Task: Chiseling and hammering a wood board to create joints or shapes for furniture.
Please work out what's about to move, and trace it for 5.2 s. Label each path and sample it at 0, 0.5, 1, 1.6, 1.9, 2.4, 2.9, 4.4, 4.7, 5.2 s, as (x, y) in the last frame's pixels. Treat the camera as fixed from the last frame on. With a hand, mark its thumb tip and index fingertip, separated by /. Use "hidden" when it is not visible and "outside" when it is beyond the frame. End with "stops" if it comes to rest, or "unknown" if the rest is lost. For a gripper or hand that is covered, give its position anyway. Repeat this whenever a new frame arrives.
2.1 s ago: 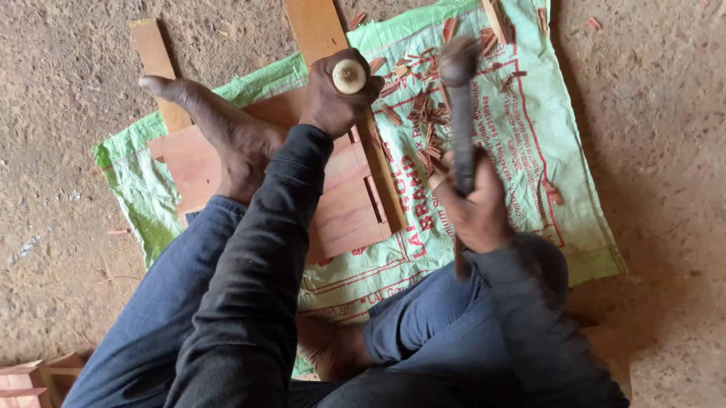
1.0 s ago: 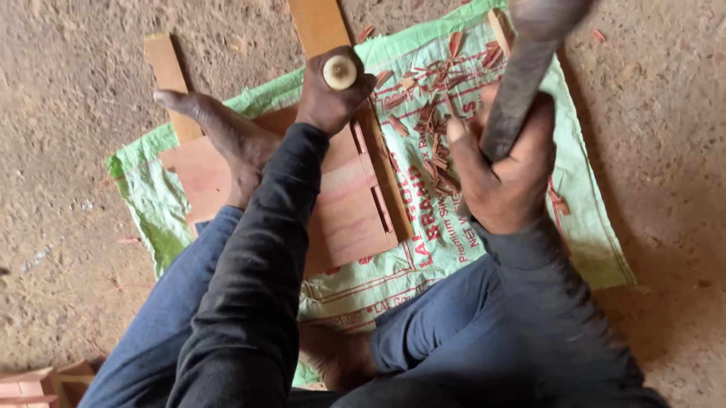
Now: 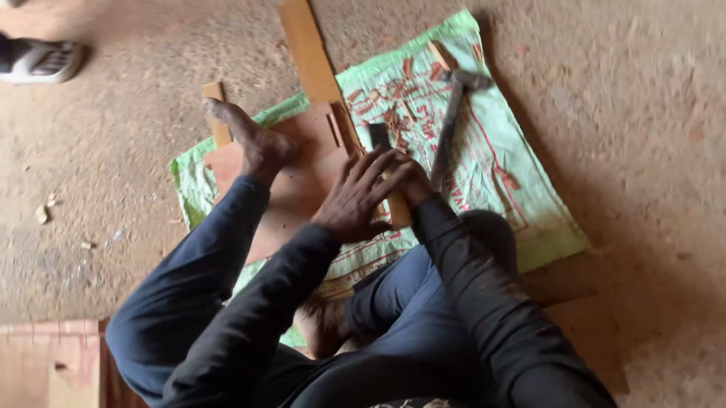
wooden-handled chisel: (388, 176) (426, 157) (447, 165) (447, 165) (447, 165) (447, 165) (447, 165) (447, 165) (447, 165) (433, 182)
reddish slotted wooden board: (290, 181) (290, 181) (316, 189) (319, 107) (277, 82) (273, 119) (183, 93) (314, 171) (316, 181) (281, 208)
left hand: (391, 224)/(406, 165) (258, 186)/(245, 176) (261, 214)/(238, 215) (214, 146)/(201, 142) (123, 139)/(148, 128) (128, 185)/(143, 157) (212, 208)/(198, 178) (272, 225)/(255, 222) (264, 228)/(246, 222) (368, 218)/(372, 206)
right hand: (386, 162)/(378, 154) (416, 166)/(429, 138) (381, 189)/(385, 184) (410, 138)/(421, 117) (427, 111)/(421, 102) (374, 97)/(368, 81) (364, 126)/(355, 126) (396, 181)/(395, 176) (403, 186)/(401, 179) (421, 192)/(443, 167)

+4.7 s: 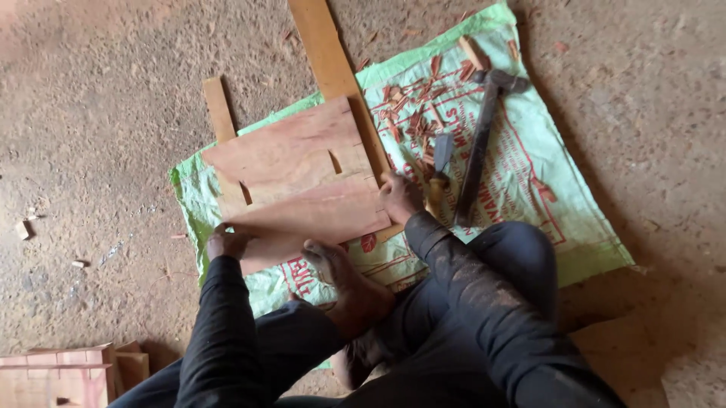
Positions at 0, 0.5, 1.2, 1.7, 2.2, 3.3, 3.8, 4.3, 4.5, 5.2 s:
ball-peen hammer: (482, 136) (482, 136) (482, 136) (479, 162) (490, 168) (445, 148) (338, 145) (380, 135) (423, 202) (427, 211)
wooden-handled chisel: (439, 178) (416, 179) (319, 177) (278, 124) (310, 118) (295, 135) (304, 141) (301, 135) (311, 136) (301, 160)
reddish slotted wooden board: (297, 184) (262, 217) stops
left hand: (248, 232)/(229, 226) (351, 221)/(356, 208) (308, 177)/(296, 146) (317, 115)/(304, 110) (333, 120)/(328, 105) (321, 127)/(311, 126) (336, 126)/(331, 117) (333, 133)/(322, 113) (336, 134)/(330, 126) (328, 152)/(318, 153)
right hand: (386, 184)/(384, 176) (405, 188)/(426, 162) (359, 202)/(353, 197) (455, 196)/(480, 174) (466, 197)/(476, 187) (418, 185)/(430, 172) (353, 161)/(350, 135) (388, 166)/(392, 146) (400, 223)/(408, 212) (403, 225)/(414, 217)

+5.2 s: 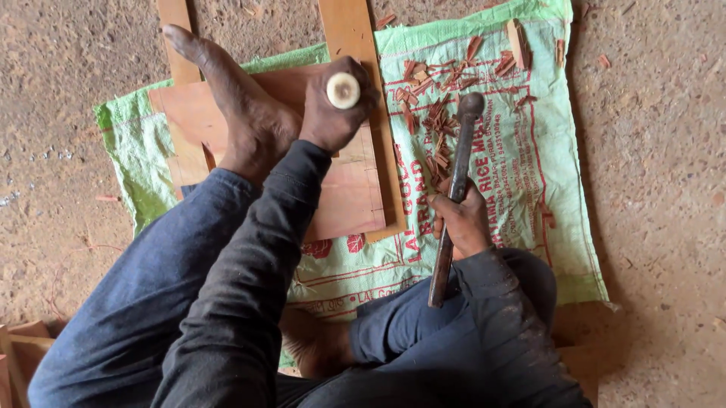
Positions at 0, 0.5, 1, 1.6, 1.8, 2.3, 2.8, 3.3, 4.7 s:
ball-peen hammer: (458, 184) (473, 133) (425, 117) (472, 174) (476, 172) (483, 174) (673, 173) (471, 176) (665, 178)
wooden-handled chisel: (344, 95) (341, 81) (351, 73) (324, 75) (346, 45) (405, 77) (413, 78) (390, 49) (419, 50)
left hand: (370, 87)/(358, 86) (371, 86)/(357, 79) (380, 75)/(370, 72) (316, 48)/(309, 34) (357, 20)/(349, 7) (435, 91)/(418, 80) (432, 95)/(425, 80) (423, 69)/(412, 57) (437, 62)/(437, 39)
right hand: (431, 196)/(443, 189) (451, 170)/(472, 150) (434, 161)/(442, 140) (448, 178)/(457, 176) (453, 175)/(465, 171) (456, 180)/(469, 174) (470, 163)/(485, 148) (437, 195)/(453, 186) (509, 153)/(527, 144)

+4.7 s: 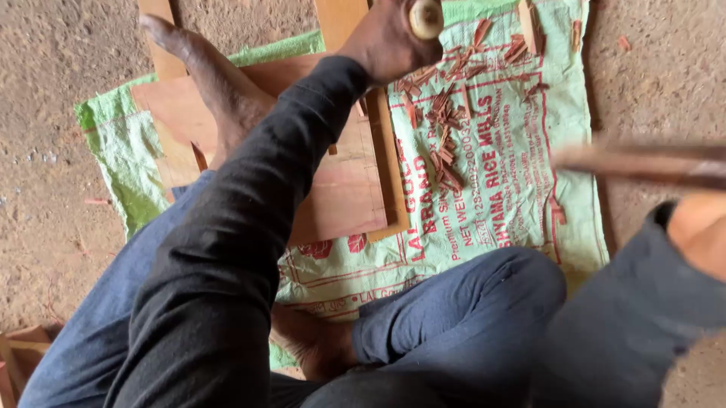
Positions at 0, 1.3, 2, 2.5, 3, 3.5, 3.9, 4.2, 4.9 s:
ball-peen hammer: (681, 165) (417, 149) (320, 111) (403, 193) (393, 197) (335, 133) (404, 203) (397, 202) (341, 195)
wooden-handled chisel: (417, 27) (377, 32) (346, 66) (365, 47) (371, 54) (365, 65) (356, 37) (366, 55) (369, 52)
left hand: (437, 40)/(437, 15) (408, 39)/(392, 28) (380, 59)/(386, 21) (403, 58)/(380, 38) (401, 64)/(385, 59) (392, 88)/(390, 57) (398, 37)/(378, 37) (400, 54)/(383, 53) (400, 64)/(384, 58)
right hand: (513, 139)/(533, 128) (439, 172)/(451, 161) (430, 141)/(444, 112) (433, 202)/(447, 193) (432, 192)/(450, 177) (427, 149)/(440, 136) (434, 202)/(446, 184) (431, 200)/(442, 184) (427, 200)/(438, 178)

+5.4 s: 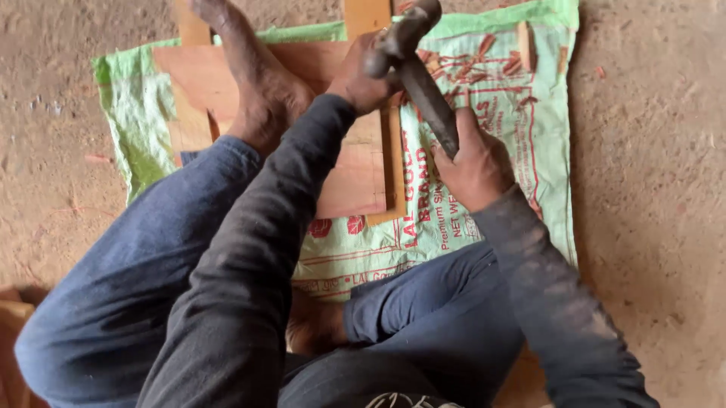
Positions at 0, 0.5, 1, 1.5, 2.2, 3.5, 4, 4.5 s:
ball-peen hammer: (429, 102) (436, 110) (477, 184) (456, 168) (457, 172) (479, 204) stops
wooden-handled chisel: (377, 66) (370, 65) outside (392, 10) (391, 16) (58, 234) (60, 224) (48, 253)
left hand: (409, 84)/(409, 55) (392, 84)/(388, 59) outside (433, 14)/(409, 16) (426, 25)/(412, 21) outside outside outside
right hand: (439, 146)/(454, 126) (436, 158)/(448, 131) (445, 189)/(459, 183) (437, 188)/(469, 170) (440, 190)/(475, 171) unknown

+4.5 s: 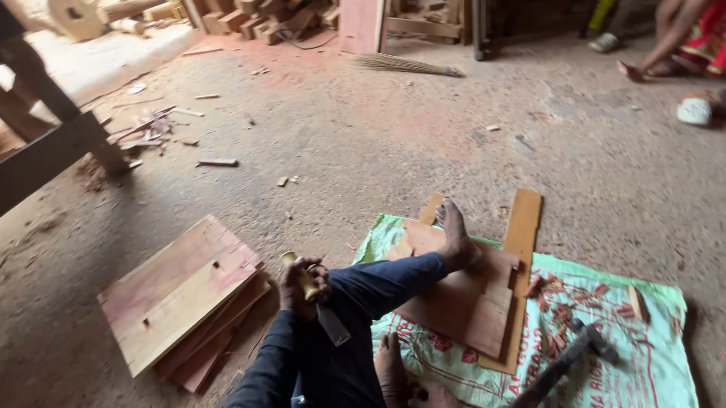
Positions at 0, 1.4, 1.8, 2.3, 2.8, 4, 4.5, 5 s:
ball-peen hammer: (556, 372) (556, 372) (556, 372) (556, 372) (556, 372) (556, 372) (527, 405) (525, 386)
wooden-handled chisel: (314, 297) (516, 313) (521, 326) (520, 322) (520, 325) (520, 330) (514, 329) (514, 331)
left hand: (299, 260)/(317, 262) (537, 327)/(528, 318) (543, 337)/(535, 332) (541, 331)/(533, 324) (541, 334)/(534, 324) (534, 339)/(530, 329) (533, 340)/(525, 330) (529, 341)/(522, 333)
right hand: outside/(419, 381) outside/(527, 401) (496, 359)/(495, 366) (500, 367)/(494, 377) (499, 365)/(493, 377) outside outside outside

